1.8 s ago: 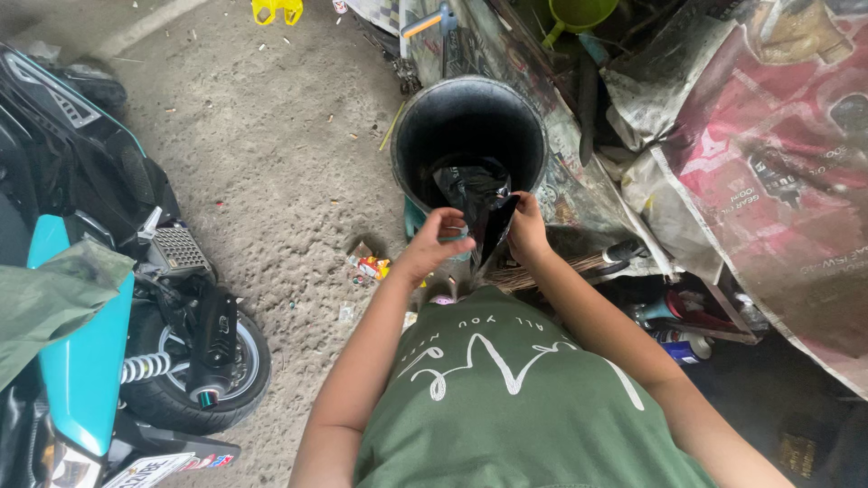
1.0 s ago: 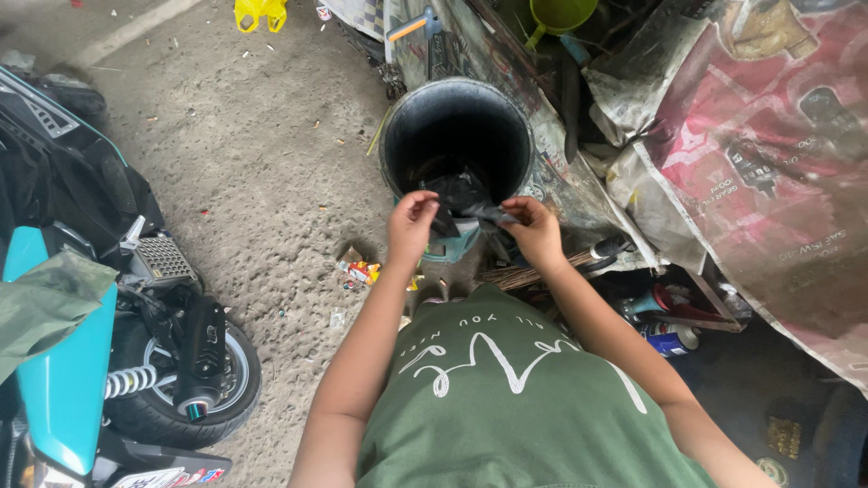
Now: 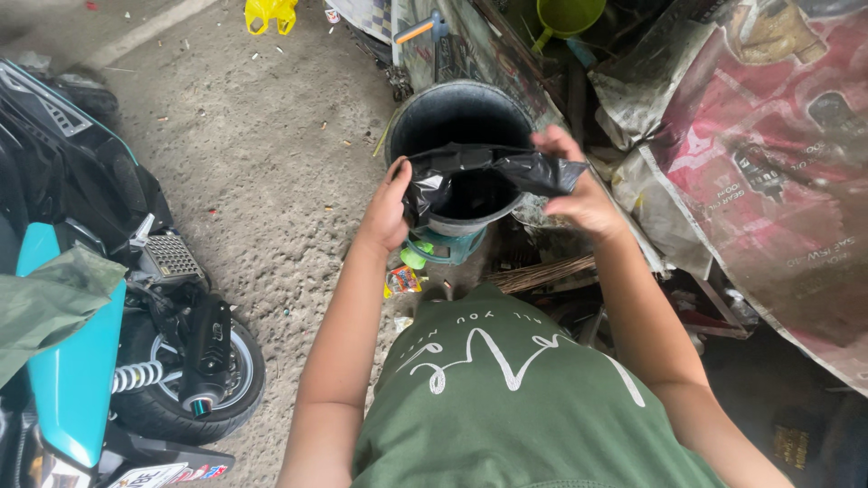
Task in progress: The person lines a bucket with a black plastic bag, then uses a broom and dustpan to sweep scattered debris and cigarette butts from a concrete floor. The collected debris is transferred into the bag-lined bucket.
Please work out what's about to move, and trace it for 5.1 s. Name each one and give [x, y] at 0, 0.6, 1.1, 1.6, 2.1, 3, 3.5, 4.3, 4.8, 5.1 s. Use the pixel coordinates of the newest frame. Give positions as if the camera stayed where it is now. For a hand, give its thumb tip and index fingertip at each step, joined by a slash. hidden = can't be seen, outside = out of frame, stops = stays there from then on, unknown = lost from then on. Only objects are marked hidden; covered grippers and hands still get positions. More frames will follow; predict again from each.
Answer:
black plastic bag: [477, 169] [416, 173] [448, 225] [430, 204] [441, 212] [392, 245] [431, 269] [432, 212] [425, 216] [455, 201]
left hand: [406, 167]/[420, 158] [334, 201]/[354, 195] [439, 189]/[444, 179] [366, 204]/[364, 177] [424, 193]/[419, 188] [368, 195]/[364, 190] [429, 209]/[430, 215] [353, 241]/[362, 236] [357, 216]/[351, 219] [397, 275]/[393, 262]
right hand: [547, 210]/[548, 136] [514, 153]/[517, 147] [479, 201]/[481, 176] [512, 176]/[507, 164] [500, 226]/[489, 167] [461, 233]/[467, 226] [430, 219]/[446, 216] [497, 162]/[495, 154] [496, 195]/[484, 169] [511, 192]/[537, 126]

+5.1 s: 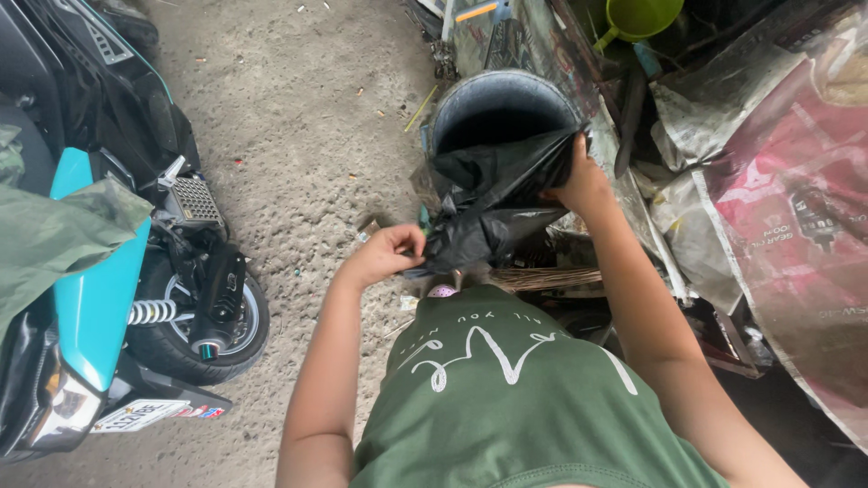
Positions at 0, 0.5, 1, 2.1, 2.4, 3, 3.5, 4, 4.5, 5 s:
black plastic bag: [491, 197] [471, 169] [463, 183] [471, 230] [474, 221] [567, 141] [533, 177] [421, 152] [401, 143] [471, 139]
left hand: [422, 261]/[420, 248] [335, 223]/[311, 202] [427, 191]/[440, 186] [404, 272]/[411, 249] [499, 236]/[500, 213] [544, 164]/[544, 136] [507, 193]/[498, 141] [416, 199]/[412, 195] [406, 182]/[409, 174] [445, 165]/[446, 153]
right hand: [548, 195]/[587, 132] [600, 189]/[608, 133] [515, 215]/[531, 207] [535, 171]/[522, 174] [492, 199]/[471, 190] [607, 181]/[582, 169] [553, 159]/[545, 149] [492, 260]/[504, 235] [514, 190]/[526, 185] [513, 138]/[517, 122]

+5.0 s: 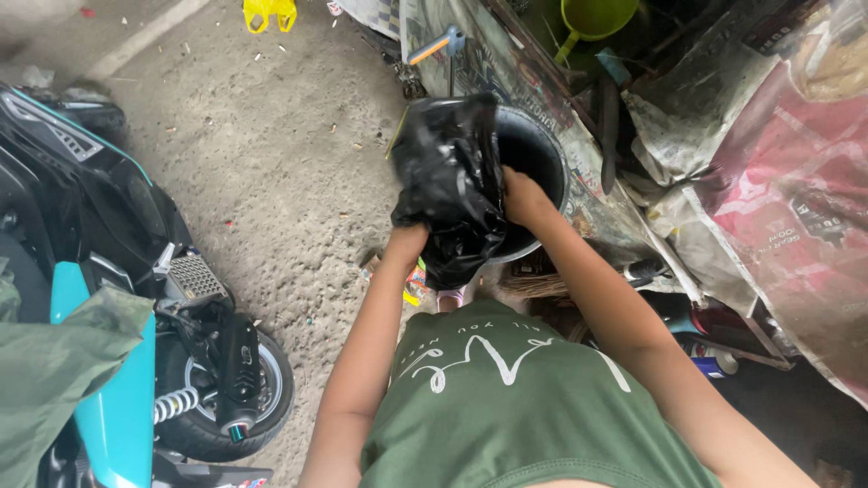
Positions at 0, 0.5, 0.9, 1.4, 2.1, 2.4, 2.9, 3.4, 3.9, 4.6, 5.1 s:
black plastic bag: [450, 183] [459, 181] [471, 175] [480, 170] [495, 182] [480, 175] [481, 204] [458, 181] [496, 198] [496, 217] [484, 198]
left hand: [429, 214]/[429, 199] [426, 192]/[447, 186] [354, 189]/[364, 178] [465, 220]/[467, 192] [428, 194]/[423, 190] [499, 207]/[495, 183] [408, 180]/[418, 176] [391, 189]/[388, 158] [440, 191]/[450, 166] [396, 227]/[423, 200] [405, 252]/[411, 182]
right hand: [493, 177]/[494, 159] [505, 173]/[498, 161] [558, 178]/[561, 160] [554, 200]/[548, 170] [558, 186]/[578, 127] [513, 207]/[520, 150] [565, 199]/[557, 193] [551, 188]/[553, 174] [617, 195]/[625, 190] [610, 237]/[609, 222] [575, 244]/[584, 200]

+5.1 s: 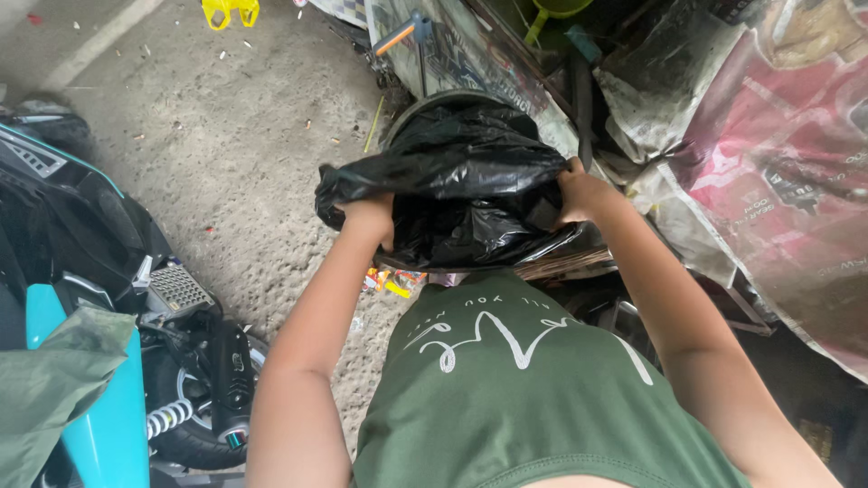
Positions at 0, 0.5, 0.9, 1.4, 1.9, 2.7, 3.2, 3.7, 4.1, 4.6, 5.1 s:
black plastic bag: [464, 190] [460, 205] [462, 170] [470, 162] [462, 166] [461, 181] [461, 181] [463, 175] [466, 177] [469, 201] [470, 201]
left hand: [388, 250]/[388, 178] [396, 219]/[392, 198] [403, 124]/[386, 107] [389, 122]/[395, 140] [378, 201]/[381, 186] [390, 250]/[385, 243] [387, 247]/[377, 252] [402, 190]/[384, 187] [443, 211]/[445, 188] [433, 224]/[434, 205] [443, 177]/[428, 170]
right hand: [558, 230]/[564, 184] [548, 217]/[554, 196] [552, 160]/[549, 144] [546, 130]/[536, 138] [563, 199]/[557, 183] [552, 217]/[545, 214] [555, 218]/[555, 207] [441, 251]/[440, 223] [459, 207]/[463, 200] [478, 210]/[477, 192] [490, 194]/[492, 181]

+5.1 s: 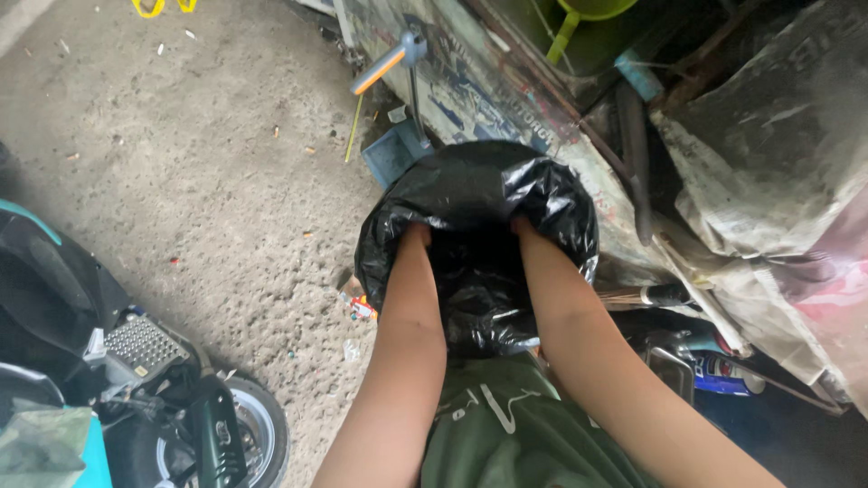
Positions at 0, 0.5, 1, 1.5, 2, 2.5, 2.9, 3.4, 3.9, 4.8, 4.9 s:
black plastic bag: [477, 237] [485, 242] [475, 230] [481, 234] [480, 232] [464, 232] [469, 289] [466, 407] [508, 449] [540, 446] [540, 446]
dark round bucket: [477, 247] [477, 247] [477, 247] [482, 243] [481, 240] [465, 240] [469, 299] [464, 413] [506, 454] [540, 451] [540, 451]
left hand: [446, 215]/[427, 202] [480, 166]/[462, 145] [452, 288]/[449, 256] [386, 247]/[383, 230] [405, 293]/[398, 289] [396, 312]/[438, 285] [351, 331]/[362, 318] [403, 445]/[396, 411] [458, 466]/[448, 433] [473, 472]/[473, 453] [453, 463]/[455, 450]
right hand: [500, 226]/[501, 208] [464, 287]/[461, 275] [519, 270]/[517, 249] [552, 278]/[590, 248] [540, 286]/[532, 274] [522, 290]/[512, 284] [545, 370]/[532, 357] [508, 470]/[507, 446] outside/[555, 479] [521, 487]/[518, 476] outside/[506, 480]

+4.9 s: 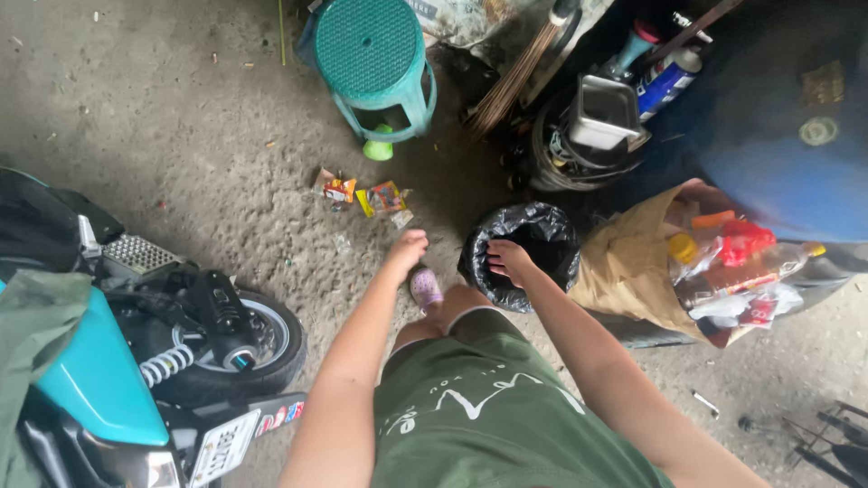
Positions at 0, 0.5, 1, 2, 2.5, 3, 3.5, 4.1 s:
stick broom: [522, 70] [522, 70] [527, 75] [393, 197] [386, 209] [398, 190] [408, 183] [393, 167]
left hand: [430, 241]/[430, 234] [418, 134]/[420, 130] [434, 74]/[436, 75] [388, 192]/[407, 194] [367, 250]/[373, 248] [349, 272]/[356, 272] [342, 289]/[347, 285] [333, 289]/[339, 286]
right hand: [488, 248]/[486, 245] [505, 102]/[505, 96] outside [364, 192]/[363, 179] [405, 253]/[413, 225] [407, 248]/[422, 219] [418, 226]/[421, 196] [415, 212]/[415, 188]

